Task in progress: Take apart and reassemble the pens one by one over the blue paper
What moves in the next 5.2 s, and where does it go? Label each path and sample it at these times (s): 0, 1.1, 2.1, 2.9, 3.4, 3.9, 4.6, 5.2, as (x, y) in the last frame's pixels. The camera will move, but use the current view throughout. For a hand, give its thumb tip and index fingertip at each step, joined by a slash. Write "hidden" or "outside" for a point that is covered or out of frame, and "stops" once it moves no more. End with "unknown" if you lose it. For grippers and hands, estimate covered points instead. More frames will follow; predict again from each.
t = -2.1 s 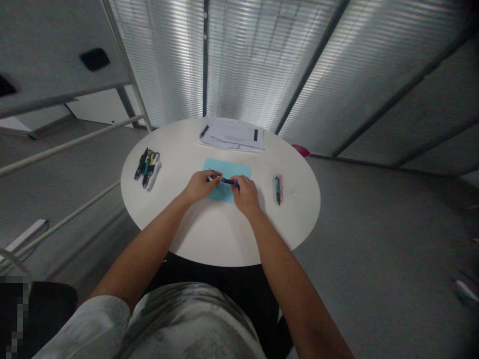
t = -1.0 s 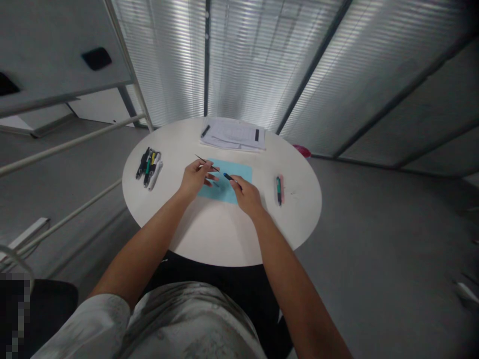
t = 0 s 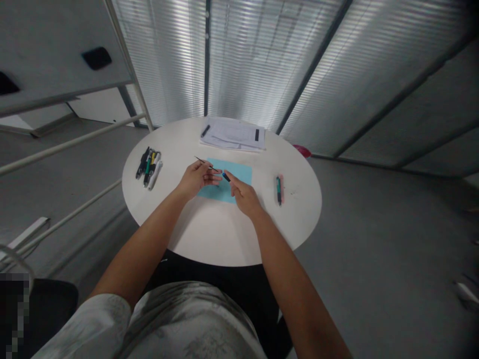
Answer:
thin ink refill: (207, 165) (222, 171) hidden hidden hidden hidden hidden hidden
left hand: (212, 163)/(211, 166) (225, 177)/(227, 178) (215, 185)/(218, 184) (216, 185)/(216, 186) (217, 175)/(220, 175) (219, 174)/(221, 172) (219, 171)/(220, 172) (220, 173)/(221, 175)
right hand: (233, 185)/(226, 171) (229, 183)/(224, 171) (234, 178)/(233, 182) (231, 180)/(230, 183) (234, 181)/(228, 172) (233, 183)/(227, 173) stops

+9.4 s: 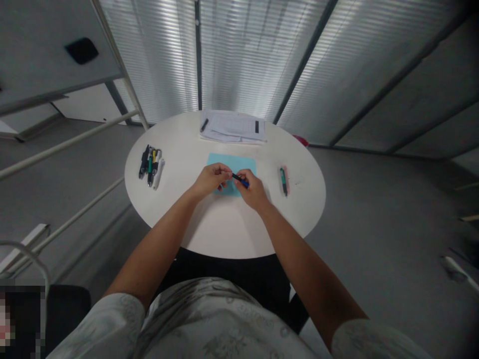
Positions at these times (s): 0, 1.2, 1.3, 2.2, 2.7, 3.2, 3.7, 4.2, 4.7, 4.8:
blue pen with black grip: (240, 179) (253, 171) (254, 171) (250, 174) (255, 172) (250, 175) (249, 176) (248, 179) stops
small metal pen tip: hidden (209, 172) (209, 172) (209, 172) (209, 172) (218, 171) (230, 170) (235, 173) stops
left hand: (232, 175)/(231, 173) (199, 163)/(195, 156) (197, 164)/(192, 157) (195, 167)/(195, 164) (210, 172)/(209, 171) (219, 165)/(216, 165) (228, 166)/(225, 167) (233, 173)/(231, 173) (234, 177)/(232, 176) (234, 177)/(232, 176)
right hand: (236, 181)/(236, 177) (249, 172)/(250, 169) (250, 173)/(250, 169) (247, 175)/(246, 171) (251, 172)/(252, 169) (246, 176)/(246, 173) (245, 175)/(238, 172) (243, 177)/(236, 174) (240, 180)/(234, 178) (240, 180)/(234, 178)

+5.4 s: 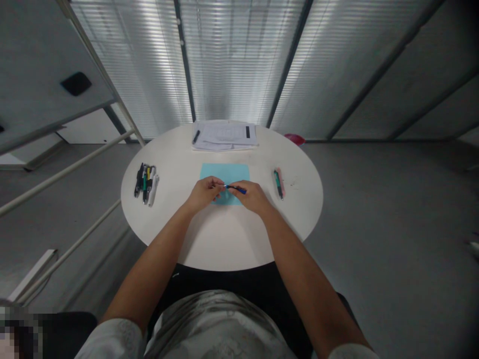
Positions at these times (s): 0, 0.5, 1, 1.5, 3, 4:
blue pen with black grip: (237, 188) (236, 189) (235, 188) (233, 184) (231, 184) (227, 179)
small metal pen tip: (225, 185) (224, 186) (222, 184) (218, 180) (213, 177) (209, 173)
left hand: (224, 188)/(223, 185) (226, 188)/(224, 186) (223, 185)/(222, 183) (221, 181)/(219, 180) (215, 178)/(214, 175) (211, 175)/(210, 172)
right hand: (230, 190)/(227, 188) (231, 192)/(232, 187) (233, 187)/(230, 188) (235, 186)/(230, 185) (233, 188)/(234, 183) (241, 176)/(242, 186)

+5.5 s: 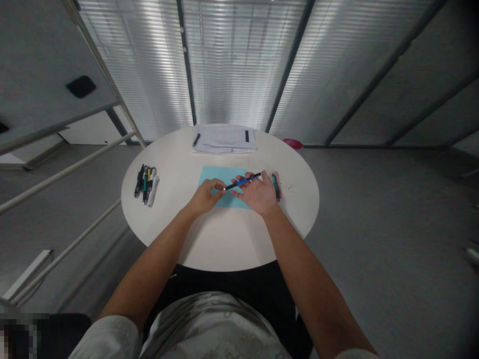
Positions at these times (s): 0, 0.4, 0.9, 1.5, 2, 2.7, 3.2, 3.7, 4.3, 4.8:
blue pen with black grip: (243, 182) (258, 179) (259, 178) (253, 181) (248, 181) (271, 183) (260, 186) (269, 174) (270, 178) (270, 182)
small metal pen tip: (225, 188) (238, 181) (244, 175) (238, 187) (238, 193) (250, 187) hidden hidden hidden hidden
left hand: (225, 192)/(227, 189) (210, 191)/(214, 186) stops
right hand: (268, 169)/(247, 179) (284, 170)/(267, 181) (272, 167)/(251, 175) (243, 180)/(240, 186) (240, 183)/(239, 189) (262, 172)/(257, 175) (259, 171)/(258, 166) (265, 180)/(272, 163) (267, 185)/(266, 176) (272, 184)/(268, 179)

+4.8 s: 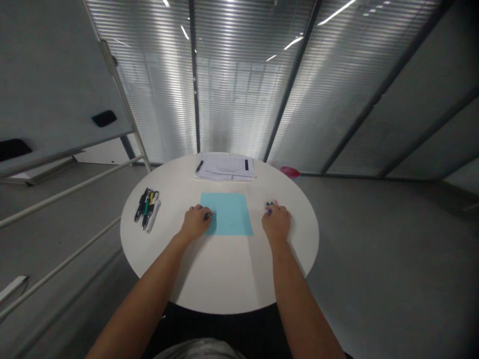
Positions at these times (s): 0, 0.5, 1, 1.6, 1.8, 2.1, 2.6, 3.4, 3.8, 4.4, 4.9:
white pen: (153, 216) (153, 216) (153, 216) (153, 216) (153, 216) (153, 223) (165, 216) (181, 205) (233, 216) (236, 212) (233, 210)
left hand: (208, 217)/(212, 214) (209, 217)/(212, 215) (190, 206)/(186, 197) (184, 206)/(177, 201) (184, 210)/(176, 206) (182, 206)/(174, 203) (181, 206)/(174, 205) (178, 207)/(180, 199) (223, 217)/(227, 213) (222, 214)/(223, 213) (215, 204)/(215, 206)
right hand: (271, 214)/(267, 208) (271, 215)/(274, 208) (252, 215)/(247, 210) (249, 217)/(242, 215) (248, 217)/(243, 216) (248, 218)/(243, 217) (248, 218)/(242, 218) (247, 217)/(241, 217) (242, 212)/(239, 215) (251, 205)/(249, 214) (253, 203)/(250, 214)

